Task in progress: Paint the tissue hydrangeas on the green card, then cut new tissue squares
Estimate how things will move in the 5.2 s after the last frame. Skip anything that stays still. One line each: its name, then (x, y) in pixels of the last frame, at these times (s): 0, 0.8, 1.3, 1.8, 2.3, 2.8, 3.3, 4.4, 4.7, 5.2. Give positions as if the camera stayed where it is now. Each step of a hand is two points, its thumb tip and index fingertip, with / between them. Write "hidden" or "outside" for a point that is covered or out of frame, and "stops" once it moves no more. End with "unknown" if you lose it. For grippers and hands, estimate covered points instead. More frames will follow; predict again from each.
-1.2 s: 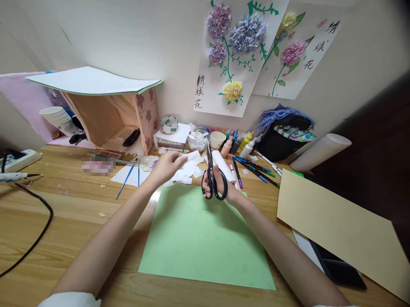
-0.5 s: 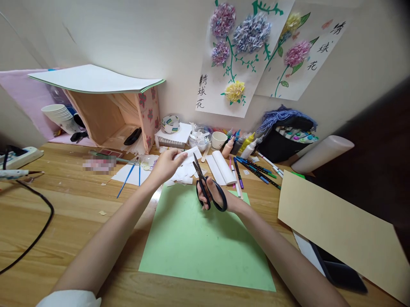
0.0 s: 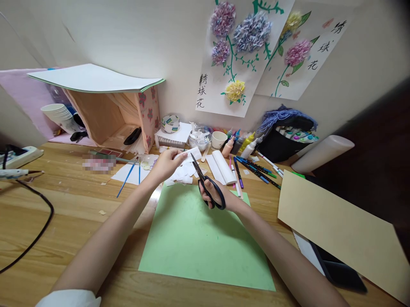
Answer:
black scissors: (203, 180) (204, 180) (203, 178) (211, 171) (203, 180) (201, 183) (203, 182) (203, 178) (208, 172) (210, 174)
left hand: (189, 154)/(183, 162) (192, 157)/(182, 165) (192, 155)/(182, 164) (203, 167)/(193, 176) (185, 153)/(179, 160) (190, 157)/(184, 165) (190, 156)/(183, 164) (191, 157)/(184, 163) (200, 164)/(192, 172) (187, 155)/(182, 159)
right hand: (204, 180)/(202, 191) (208, 177)/(202, 191) (201, 179)/(203, 190) (200, 173)/(206, 182) (207, 173)/(198, 189) (204, 178)/(199, 195) (205, 178)/(200, 194) (202, 177)/(203, 190) (200, 172)/(204, 184) (211, 167)/(201, 182)

